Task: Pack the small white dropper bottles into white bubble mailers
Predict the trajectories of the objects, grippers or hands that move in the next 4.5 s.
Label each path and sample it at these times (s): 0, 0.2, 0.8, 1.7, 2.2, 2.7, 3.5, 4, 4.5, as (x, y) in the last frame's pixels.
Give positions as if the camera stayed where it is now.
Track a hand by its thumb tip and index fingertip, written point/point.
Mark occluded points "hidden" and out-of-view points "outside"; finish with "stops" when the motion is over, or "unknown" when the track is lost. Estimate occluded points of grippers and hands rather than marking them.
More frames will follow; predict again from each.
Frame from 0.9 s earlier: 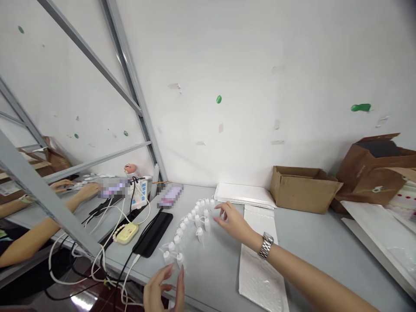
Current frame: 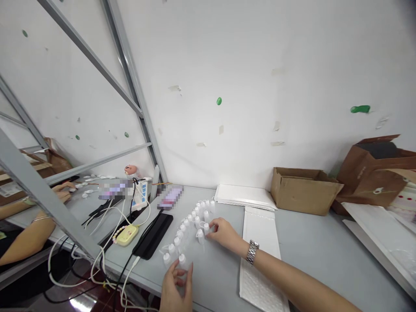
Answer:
white bubble mailer: (261, 258) (261, 258) (261, 258) (258, 256) (263, 264) (265, 262) (276, 279) (274, 278) (272, 276)
small white dropper bottle: (183, 262) (190, 253) (208, 239) (231, 223) stops
small white dropper bottle: (206, 229) (206, 231) (217, 231) (266, 218) (278, 238) (285, 223) hidden hidden hidden
small white dropper bottle: (201, 237) (201, 237) (211, 230) (234, 216) stops
left hand: (192, 266)/(179, 260) (198, 255)/(187, 251) (212, 240)/(213, 243) (239, 266)/(236, 265) (262, 275)/(240, 250) (252, 261)/(249, 264) (269, 257)/(270, 266) (265, 260)/(268, 270) (262, 263)/(264, 257)
right hand: (207, 236)/(208, 230) (207, 241)/(206, 233) (215, 237)/(214, 235) (260, 220)/(269, 228) (274, 228)/(275, 237) (281, 223)/(278, 222) (276, 236)/(272, 240) (278, 236)/(279, 245) (230, 208)/(226, 207)

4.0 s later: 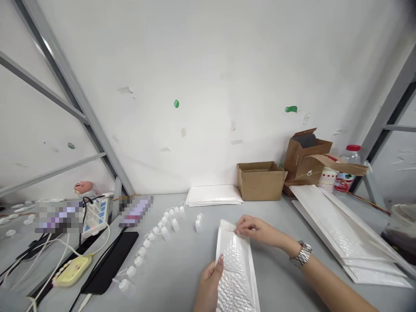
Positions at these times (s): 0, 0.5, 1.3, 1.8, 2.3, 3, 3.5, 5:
white bubble mailer: (235, 271) (232, 270) (229, 272) (235, 274) (232, 274) (230, 272) (222, 227) (303, 240)
small white dropper bottle: (198, 226) (198, 226) (220, 211) (228, 226) hidden hidden hidden hidden
small white dropper bottle: (200, 219) (200, 218) (223, 205) hidden hidden hidden hidden hidden
left hand: (225, 257)/(232, 264) (224, 260)/(229, 252) (221, 259)/(226, 251) (225, 262)/(230, 255) (221, 258)/(223, 255) (218, 256)/(220, 254) (221, 237)/(205, 204) (218, 276)/(221, 257)
right hand: (238, 230)/(240, 238) (197, 211)/(194, 211) (223, 193)/(223, 199) (228, 215)/(231, 224) (228, 228)/(236, 240) (229, 220)/(229, 224) (225, 254)/(221, 219) (328, 279)/(307, 271)

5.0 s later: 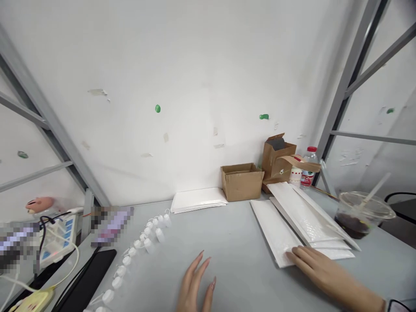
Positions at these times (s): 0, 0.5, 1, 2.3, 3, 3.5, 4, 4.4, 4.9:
white bubble mailer: (198, 199) (198, 199) (198, 199) (198, 200) (193, 216) (202, 249) (210, 258) (208, 262) (207, 256)
small white dropper bottle: hidden hidden hidden hidden hidden (164, 219) (164, 219) (164, 220) (200, 216)
left hand: (206, 280)/(209, 261) (198, 282)/(198, 264) (197, 283)/(199, 265) (197, 284)/(199, 266) (183, 270)/(177, 257) (189, 255)/(192, 243) (197, 279)/(201, 266) (191, 280)/(195, 261) (185, 271)/(190, 252)
right hand: (299, 262)/(283, 259) (220, 215)/(220, 212) (210, 207)/(210, 200) (215, 206)/(216, 203) (225, 197)/(222, 205) (241, 199)/(240, 190) (182, 216)/(180, 209) (166, 225)/(168, 216) (201, 216)/(204, 219)

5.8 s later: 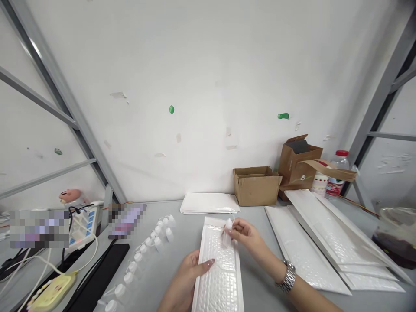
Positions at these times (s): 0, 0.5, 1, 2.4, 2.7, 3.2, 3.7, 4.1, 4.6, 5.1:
white bubble mailer: (219, 267) (221, 273) (224, 277) (217, 274) (218, 278) (217, 276) (218, 279) (220, 279) (216, 275) (218, 276)
small white dropper bottle: (170, 235) (170, 235) (170, 235) (170, 235) (170, 233) (187, 223) (221, 233) hidden hidden hidden
left hand: (216, 258)/(221, 253) (224, 279)/(221, 267) (228, 288)/(224, 281) (206, 263)/(214, 262) (208, 266)/(216, 260) (207, 266)/(215, 259) (207, 268)/(214, 258) (208, 270)/(214, 258) (204, 267)/(211, 255) (205, 267)/(211, 253)
right hand: (227, 232)/(231, 232) (231, 227)/(230, 210) (232, 227)/(231, 227) (204, 222)/(203, 222) (163, 233)/(168, 225) (191, 211)/(193, 218) (223, 224)/(223, 234) (226, 239)/(231, 250) (217, 237)/(224, 246) (175, 210)/(175, 212)

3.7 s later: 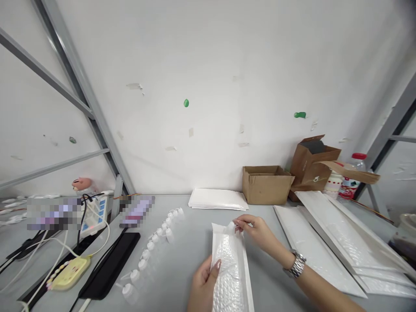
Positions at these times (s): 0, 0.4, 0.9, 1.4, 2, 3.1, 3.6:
white bubble mailer: (231, 271) (236, 272) (228, 266) (225, 269) (220, 266) (250, 269) (243, 252)
small white dropper bottle: (181, 212) (181, 212) (181, 212) (184, 211) (203, 201) hidden hidden
left hand: (221, 261)/(225, 251) (222, 262)/(226, 252) (218, 259)/(222, 249) (219, 259)/(222, 247) (215, 257)/(219, 247) (228, 255)/(231, 250) (218, 240)/(221, 240)
right hand: (235, 219)/(235, 229) (239, 234)/(243, 244) (229, 231)/(236, 241) (186, 203)/(185, 205) (206, 194)/(204, 199) (234, 226)/(236, 224) (256, 228)/(253, 210)

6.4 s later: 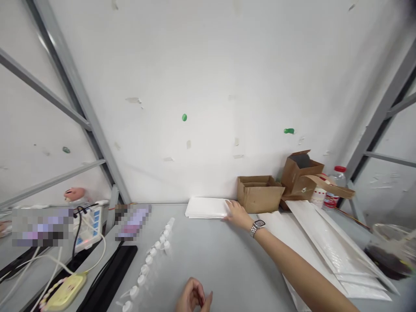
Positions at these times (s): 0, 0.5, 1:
right hand: (225, 219)/(226, 205) (227, 218)/(227, 208) (231, 216)/(231, 216)

